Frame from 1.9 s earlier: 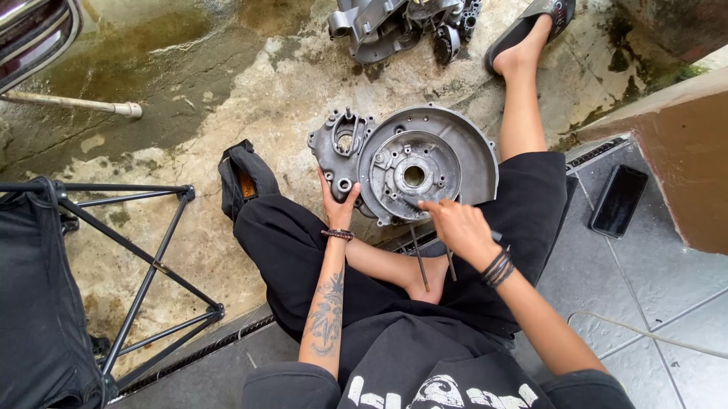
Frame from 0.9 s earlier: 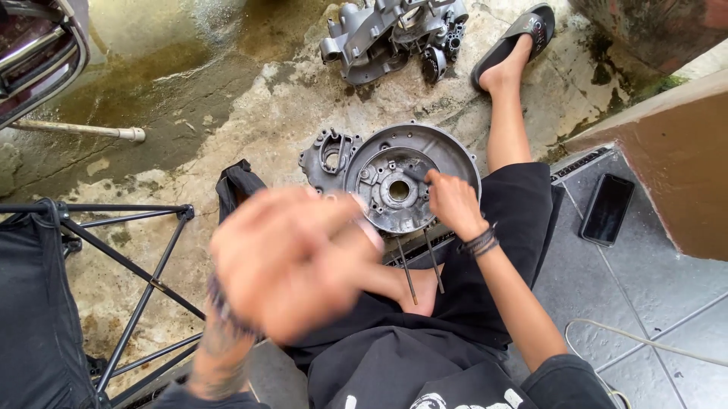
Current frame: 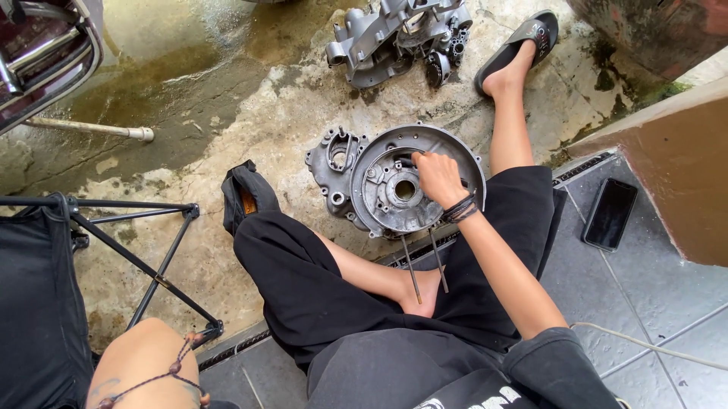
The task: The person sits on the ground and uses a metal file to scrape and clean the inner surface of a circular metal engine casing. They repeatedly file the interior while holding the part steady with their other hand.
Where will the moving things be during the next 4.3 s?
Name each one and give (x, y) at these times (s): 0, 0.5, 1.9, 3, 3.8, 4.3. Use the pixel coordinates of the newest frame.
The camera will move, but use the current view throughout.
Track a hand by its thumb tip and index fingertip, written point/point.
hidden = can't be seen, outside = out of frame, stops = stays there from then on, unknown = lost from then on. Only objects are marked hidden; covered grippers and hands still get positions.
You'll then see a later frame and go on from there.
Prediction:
small dark metal file: (407, 157) (410, 165) (420, 161) (435, 202) (426, 203) (428, 202)
right hand: (424, 170)/(417, 164) (420, 172)/(423, 167) (436, 169)/(438, 170) (441, 208)/(442, 205) (432, 223)/(429, 215) (433, 220)/(431, 211)

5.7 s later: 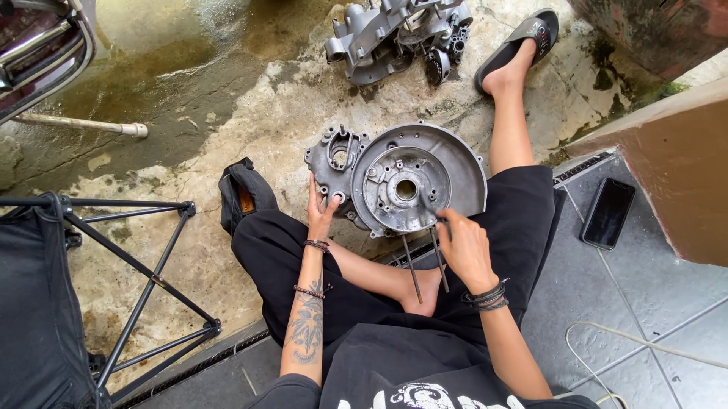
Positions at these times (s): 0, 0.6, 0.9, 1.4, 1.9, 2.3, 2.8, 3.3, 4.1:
small dark metal file: (430, 206) (432, 208) (413, 179) (389, 201) (384, 205) (389, 205) (384, 211) (388, 188) (390, 195)
right hand: (439, 227)/(437, 218) (441, 225)/(438, 215) (419, 201)/(416, 192) (402, 222)/(399, 216) (382, 227)/(386, 217) (386, 217)/(386, 209) (391, 221)/(389, 214) (381, 207)/(385, 197) (391, 211)/(392, 205)

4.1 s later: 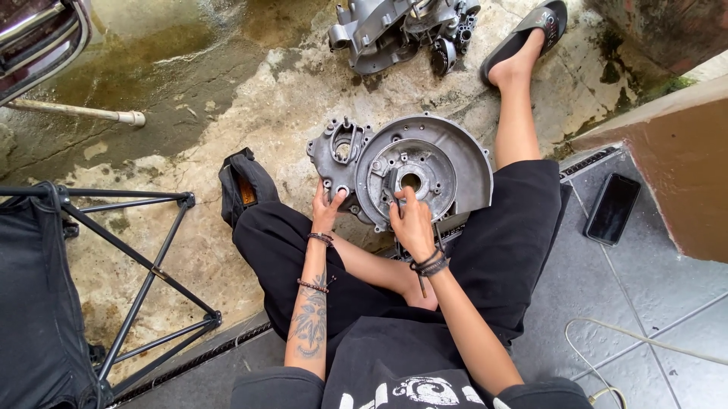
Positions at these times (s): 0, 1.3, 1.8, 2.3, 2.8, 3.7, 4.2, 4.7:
small dark metal file: (394, 187) (402, 161) (415, 168) (432, 166) (425, 161) (430, 162) (471, 162) (441, 177)
right hand: (395, 204)/(396, 198) (418, 177)/(412, 172) (437, 183)/(427, 179) (440, 184)/(437, 168) (442, 167)/(437, 164) (441, 172)/(443, 165) (469, 175)/(471, 168) (453, 197)/(449, 189)

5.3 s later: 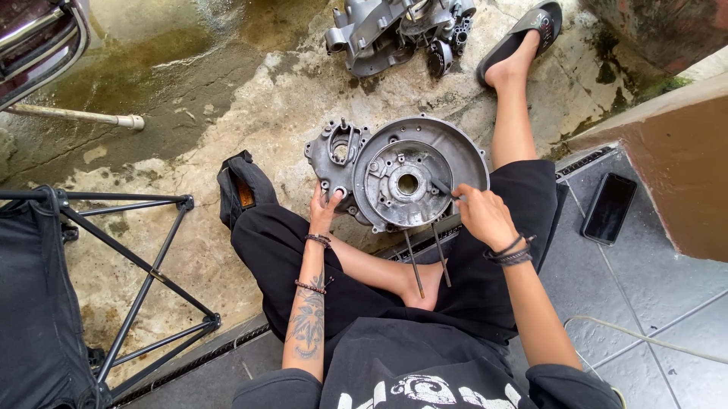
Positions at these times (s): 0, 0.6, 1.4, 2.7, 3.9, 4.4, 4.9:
small dark metal file: (446, 190) (439, 190) (445, 193) (320, 167) (311, 178) (309, 164) (324, 165)
left hand: (337, 189)/(318, 174) (327, 185)/(318, 175) (328, 185)/(319, 179) (327, 190)/(326, 171) (328, 178)/(315, 179) (311, 179)/(299, 160) (331, 185)/(328, 162)
right hand: (459, 200)/(457, 195) (451, 203)/(447, 195) (450, 205)/(450, 191) (432, 239)/(417, 241) (443, 245)/(429, 257) (442, 243)/(426, 241) (441, 243)/(429, 236)

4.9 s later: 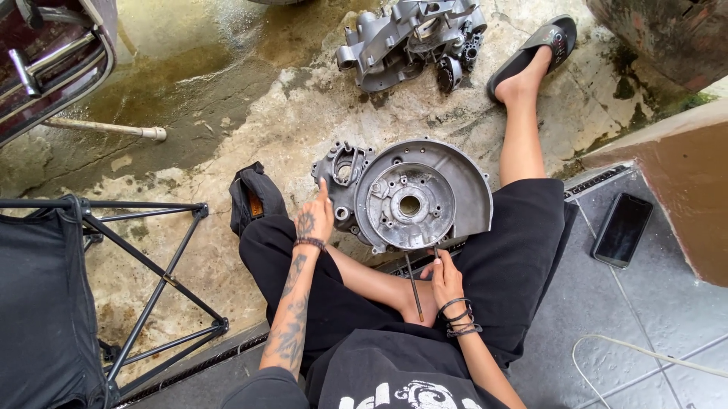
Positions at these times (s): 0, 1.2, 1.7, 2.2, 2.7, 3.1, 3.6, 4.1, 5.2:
small dark metal file: (325, 180) (316, 169) (314, 176) (326, 207) (314, 171) (316, 198) (327, 200) (324, 176) (340, 187)
left hand: (331, 199)/(329, 177) (317, 183)/(314, 163) (314, 191)/(309, 170) (319, 222)/(322, 203) (317, 188)/(311, 166) (318, 213)/(315, 194) (327, 216)/(326, 194) (327, 195)/(324, 174) (327, 204)/(345, 188)
right hand: (440, 260)/(429, 252) (440, 260)/(430, 251) (441, 260)/(430, 251) (440, 260)/(430, 251) (441, 259)/(430, 251) (440, 259)/(430, 250) (440, 259)/(429, 250) (438, 259)/(458, 235) (477, 193)/(490, 180)

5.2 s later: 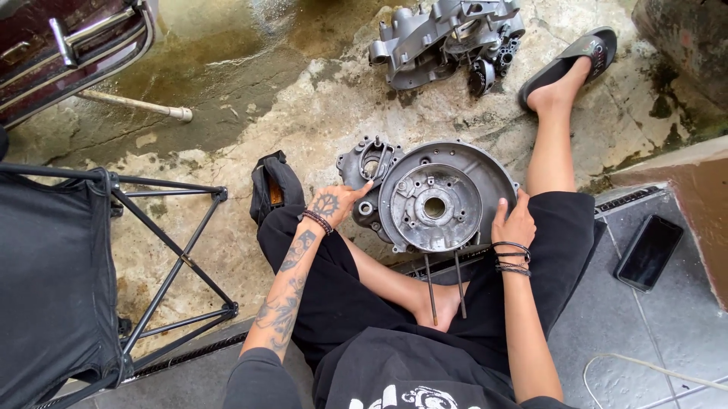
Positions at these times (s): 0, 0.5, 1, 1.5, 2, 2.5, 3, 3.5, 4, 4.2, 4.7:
small dark metal file: (366, 184) (345, 207) (355, 193) (353, 201) (370, 175) (362, 194) (374, 165) (375, 163) (364, 187) (369, 181) (363, 186)
left hand: (352, 199)/(371, 185) (323, 221)/(341, 207) (354, 221)/(361, 190) (340, 226)/(348, 199) (366, 197)/(377, 174) (358, 217)/(364, 192) (375, 189)/(378, 170) (376, 184)/(380, 166) (362, 206)/(365, 194) (368, 197)/(370, 192) (364, 205)/(365, 193)

